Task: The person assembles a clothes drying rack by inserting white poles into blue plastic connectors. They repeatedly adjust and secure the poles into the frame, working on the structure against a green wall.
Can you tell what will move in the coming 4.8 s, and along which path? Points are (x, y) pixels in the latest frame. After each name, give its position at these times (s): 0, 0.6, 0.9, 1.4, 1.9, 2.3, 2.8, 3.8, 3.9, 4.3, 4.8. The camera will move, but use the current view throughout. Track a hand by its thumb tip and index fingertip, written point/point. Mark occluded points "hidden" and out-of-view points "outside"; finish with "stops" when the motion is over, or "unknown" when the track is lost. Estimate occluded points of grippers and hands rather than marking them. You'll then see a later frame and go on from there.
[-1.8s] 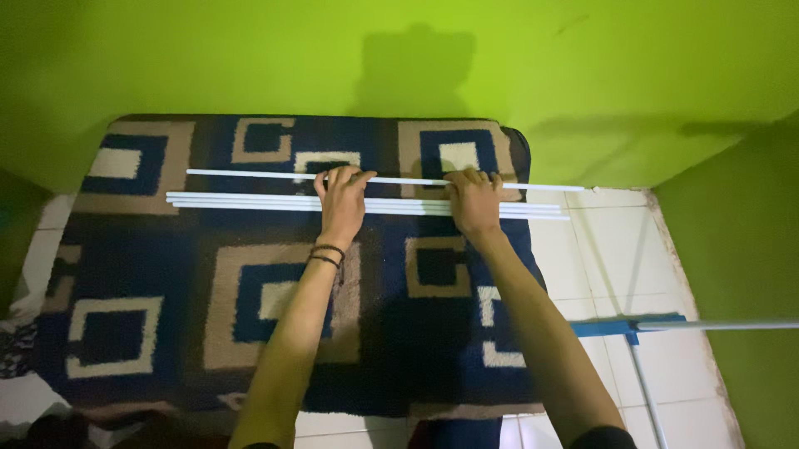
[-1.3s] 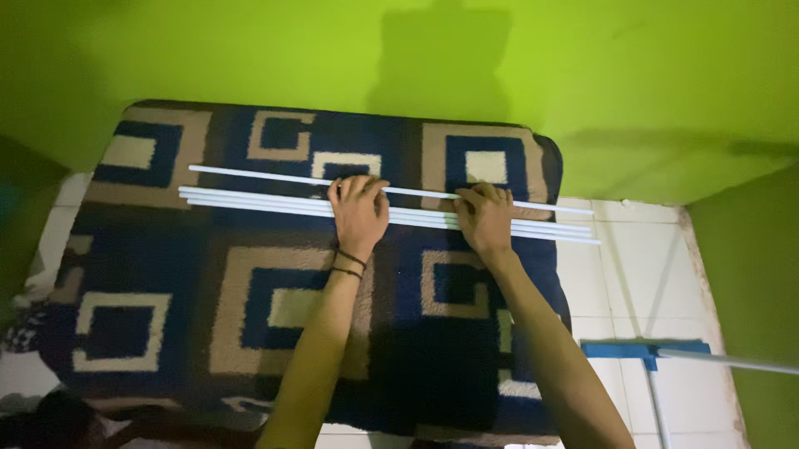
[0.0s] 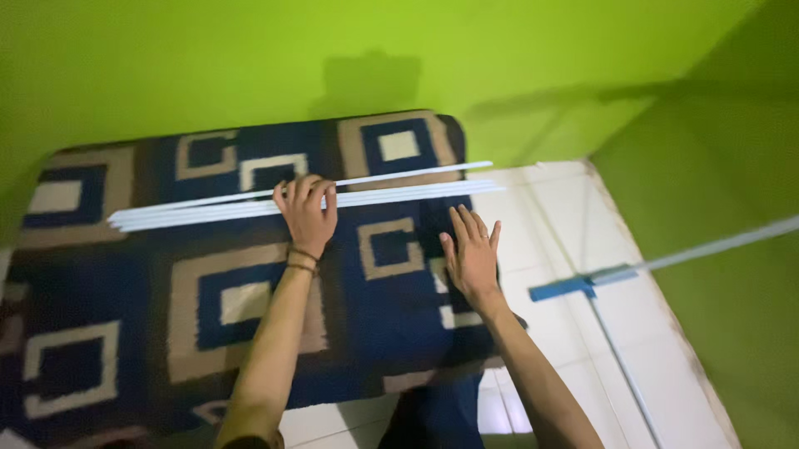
white pole: (306, 188) (763, 93) stops
left hand: (332, 185)/(332, 185) (618, 288)/(632, 282) outside outside outside outside outside outside outside outside outside
right hand: (445, 235)/(454, 210) (651, 320)/(687, 303) outside outside outside outside outside outside outside outside outside

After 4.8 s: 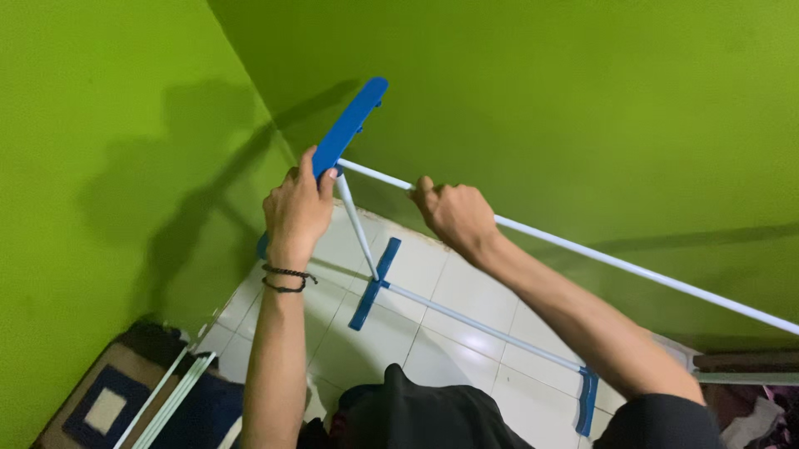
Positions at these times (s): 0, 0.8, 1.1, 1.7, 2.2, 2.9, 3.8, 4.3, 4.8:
white pole: (568, 244) (565, 244) (564, 246) (560, 224) (563, 235) (556, 244) (559, 235) (563, 238) (564, 246)
left hand: (332, 172)/(312, 148) (333, 171)/(314, 143) (334, 170)/(314, 143) (335, 170)/(312, 142) (336, 171)/(315, 145) (338, 173)/(320, 147) (338, 167)/(317, 141) (345, 174)/(322, 139) (330, 189)/(318, 148)
right hand: (415, 197)/(429, 190) (416, 186)/(440, 212) (415, 196)/(441, 205) (418, 182)/(442, 198) (419, 192)/(438, 194) (413, 184)/(446, 203) (416, 177)/(448, 200) (420, 190)/(435, 204) (417, 192)/(432, 204)

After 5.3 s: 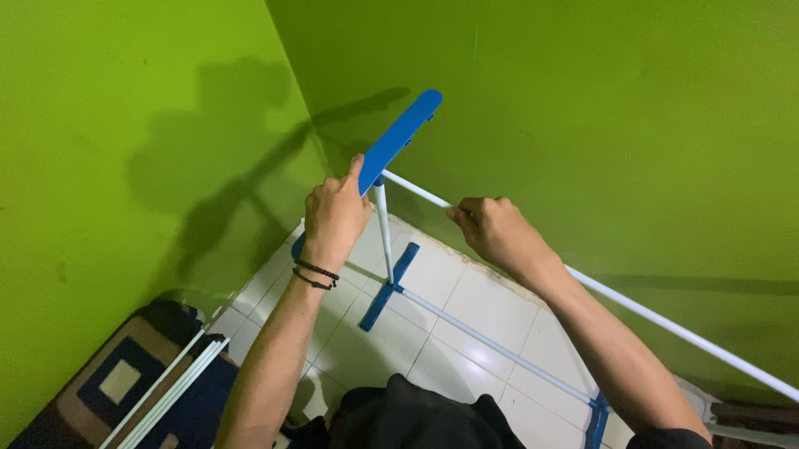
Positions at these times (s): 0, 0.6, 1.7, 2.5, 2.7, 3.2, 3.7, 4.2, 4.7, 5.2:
white pole: (591, 283) (588, 289) (596, 293) (599, 298) (597, 289) (595, 291) (593, 302) (590, 284) (599, 289) (596, 291)
left hand: (360, 195)/(357, 155) (359, 202)/(357, 160) (374, 194)/(368, 153) (480, 239)/(447, 221) (478, 242)/(445, 223) (479, 232)/(457, 209) (481, 218)/(450, 230) (447, 230)/(443, 232) (420, 206)/(406, 168) (452, 233)/(465, 205)
right hand: (450, 210)/(461, 221) (448, 207)/(482, 232) (487, 246)/(503, 244) (486, 244)/(505, 249) (486, 238)/(500, 247) (479, 224)/(501, 253) (483, 250)/(506, 257) (481, 225)/(519, 252) (488, 235)/(498, 235) (475, 237)/(496, 241)

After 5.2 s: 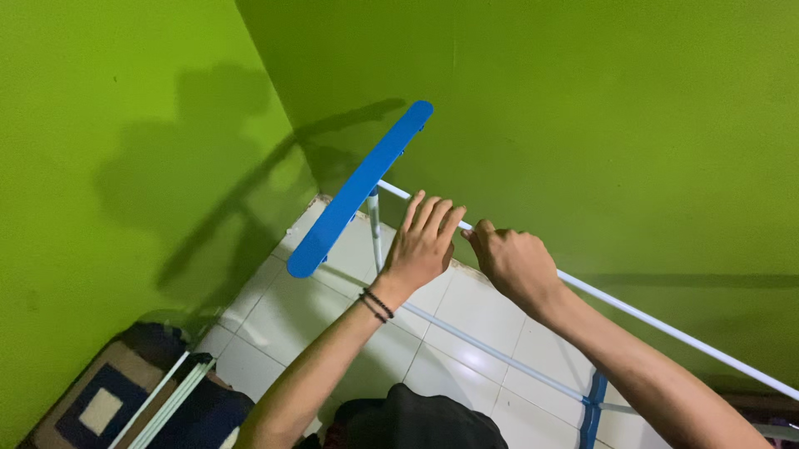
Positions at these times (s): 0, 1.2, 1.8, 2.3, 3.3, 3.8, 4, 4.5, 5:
left hand: (445, 231)/(458, 204) (454, 220)/(434, 221) (470, 230)/(467, 215) (473, 231)/(453, 215) (462, 217)/(448, 198) (466, 224)/(431, 204) (458, 234)/(431, 212) (407, 211)/(382, 159) (372, 189)/(348, 168)
right hand: (469, 235)/(489, 240) (467, 229)/(492, 245) (476, 230)/(485, 232) (473, 233)/(490, 241) (479, 228)/(493, 227) (475, 216)/(502, 245) (477, 214)/(511, 236) (479, 235)/(489, 232) (409, 200)/(430, 194)

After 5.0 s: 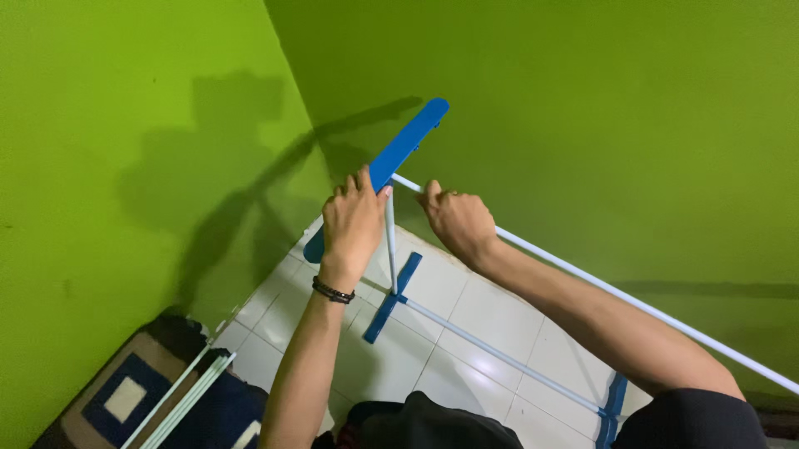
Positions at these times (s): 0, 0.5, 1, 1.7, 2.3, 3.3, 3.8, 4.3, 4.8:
white pole: (595, 282) (576, 300) (576, 302) (583, 291) (591, 298) (584, 306) (584, 308) (588, 302) (583, 311)
left hand: (386, 189)/(362, 169) (380, 185)/(357, 170) (383, 186)/(361, 186) (387, 180)/(358, 179) (378, 174)/(350, 179) (354, 186)/(344, 175) (353, 187)/(346, 180) (351, 189)/(342, 160) (351, 192)/(342, 171)
right hand: (422, 201)/(443, 195) (414, 189)/(436, 213) (431, 199)/(428, 223) (472, 228)/(487, 250) (464, 217)/(495, 241) (445, 221)/(444, 234) (446, 222)/(454, 231) (448, 217)/(464, 235) (450, 209)/(475, 237)

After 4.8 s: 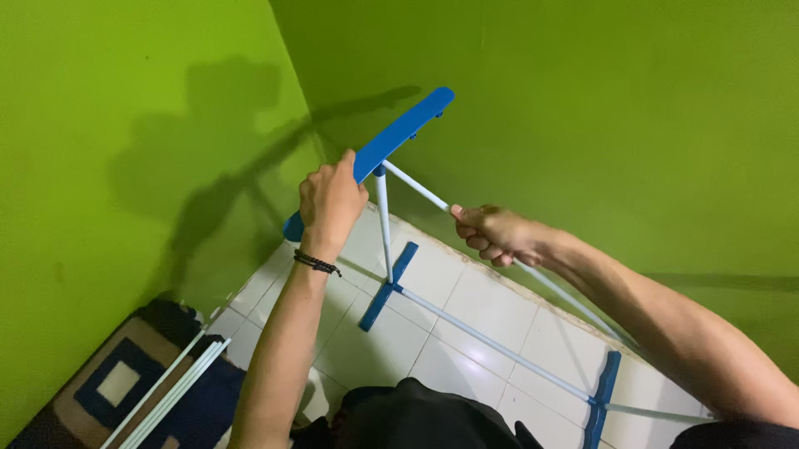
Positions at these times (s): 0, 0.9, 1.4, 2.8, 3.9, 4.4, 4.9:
white pole: (584, 309) (560, 293) (550, 286) (555, 304) (572, 292) (593, 294) (595, 295)
left hand: (358, 184)/(350, 163) (378, 179)/(361, 174) (383, 183)/(363, 181) (389, 182)/(366, 185) (405, 172)/(381, 176) (391, 168)/(362, 171) (387, 169)/(358, 174)
right hand: (455, 204)/(479, 233) (390, 163)/(395, 186) (398, 157)/(392, 182) (400, 180)/(410, 201) (426, 179)/(428, 198) (507, 249)/(528, 255) (497, 221)/(532, 246)

